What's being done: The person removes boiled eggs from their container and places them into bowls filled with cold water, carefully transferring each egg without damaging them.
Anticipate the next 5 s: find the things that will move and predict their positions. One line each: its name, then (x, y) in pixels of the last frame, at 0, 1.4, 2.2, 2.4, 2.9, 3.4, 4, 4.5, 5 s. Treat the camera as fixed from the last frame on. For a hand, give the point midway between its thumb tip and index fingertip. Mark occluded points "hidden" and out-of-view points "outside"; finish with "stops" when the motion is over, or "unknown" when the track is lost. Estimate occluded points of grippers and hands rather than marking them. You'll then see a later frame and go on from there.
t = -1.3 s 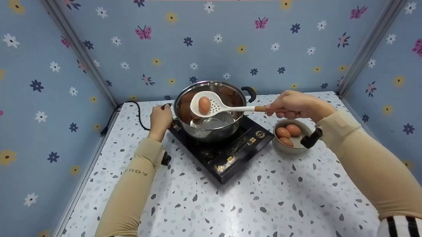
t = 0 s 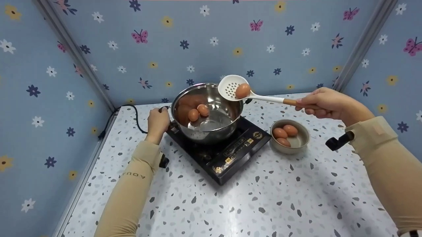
white slotted spoon with wooden handle: (256, 96) (284, 100) (297, 115) (299, 119) (305, 127) (312, 131) (313, 129) (315, 121) (310, 106)
brown egg: (243, 91) (270, 93) (282, 108) (284, 113) (290, 122) (291, 124) (282, 135) (279, 138) (279, 138)
right hand: (291, 102) (318, 111) (330, 125) (334, 129) (340, 136) (346, 140) (347, 139) (345, 134) (342, 121)

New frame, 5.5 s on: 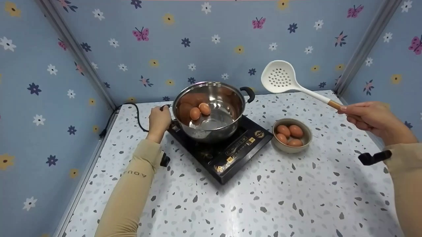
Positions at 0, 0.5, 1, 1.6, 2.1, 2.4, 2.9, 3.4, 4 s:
white slotted spoon with wooden handle: (302, 90) (288, 83) (271, 86) (262, 89) (255, 91) (249, 91) (240, 94) (237, 95) (236, 98)
right hand: (334, 107) (318, 101) (302, 102) (294, 105) (285, 104) (276, 101) (264, 101) (257, 102) (250, 101)

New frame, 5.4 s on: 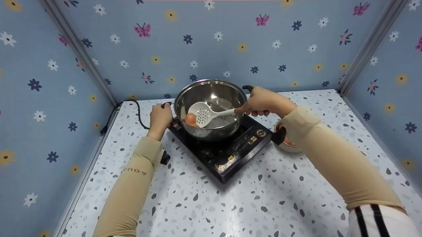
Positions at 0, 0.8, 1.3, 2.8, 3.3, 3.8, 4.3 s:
white slotted spoon with wooden handle: (219, 114) (220, 110) (226, 109) (258, 94) (268, 93) (279, 92) (290, 96)
brown egg: (191, 119) (194, 113) (199, 109) (232, 91) (241, 88) (252, 86) (264, 90)
right hand: (236, 109) (248, 109) (256, 110) (290, 101) (300, 101) (311, 102) (323, 107)

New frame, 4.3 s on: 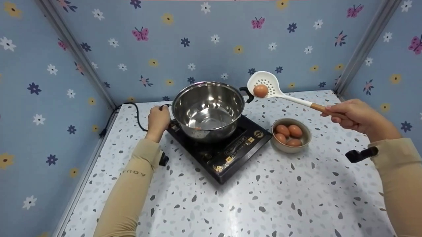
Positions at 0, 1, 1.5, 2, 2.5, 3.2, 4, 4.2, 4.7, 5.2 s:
white slotted spoon with wooden handle: (286, 97) (298, 114) (304, 123) (311, 124) (314, 123) (317, 113) (307, 99) (302, 94) (286, 89) (272, 90)
brown egg: (260, 91) (274, 110) (281, 121) (286, 125) (289, 128) (291, 133) stops
right hand: (318, 107) (333, 123) (340, 130) (345, 131) (348, 132) (350, 127) (334, 115) (329, 112) (315, 108) (305, 106)

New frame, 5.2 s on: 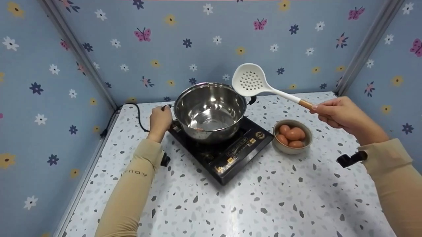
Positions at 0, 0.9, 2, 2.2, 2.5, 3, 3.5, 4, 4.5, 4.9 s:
white slotted spoon with wooden handle: (274, 91) (251, 96) (234, 109) (230, 111) (229, 111) (222, 115) (217, 118) (220, 106) (228, 110) (229, 115)
brown egg: (199, 130) (199, 130) (199, 130) (199, 130) (199, 130) hidden hidden hidden (218, 129) (215, 129)
right hand: (307, 107) (287, 106) (265, 110) (261, 111) (257, 111) (250, 112) (247, 114) (248, 106) (254, 105) (258, 106)

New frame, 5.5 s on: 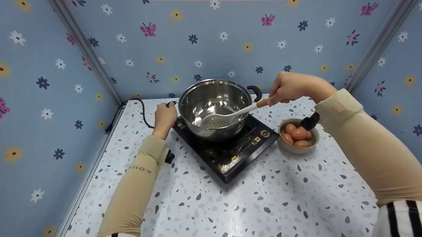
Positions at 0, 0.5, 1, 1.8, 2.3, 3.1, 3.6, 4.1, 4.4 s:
white slotted spoon with wooden handle: (234, 115) (231, 118) (228, 117) (235, 108) (246, 101) (264, 94) (278, 91) (290, 91) (295, 95)
brown egg: (215, 127) (211, 127) (202, 120) (210, 107) (222, 98) (239, 89) (253, 84) (264, 83) (270, 87)
right hand: (266, 103) (264, 107) (260, 110) (269, 108) (281, 104) (301, 101) (315, 100) (327, 103) (332, 107)

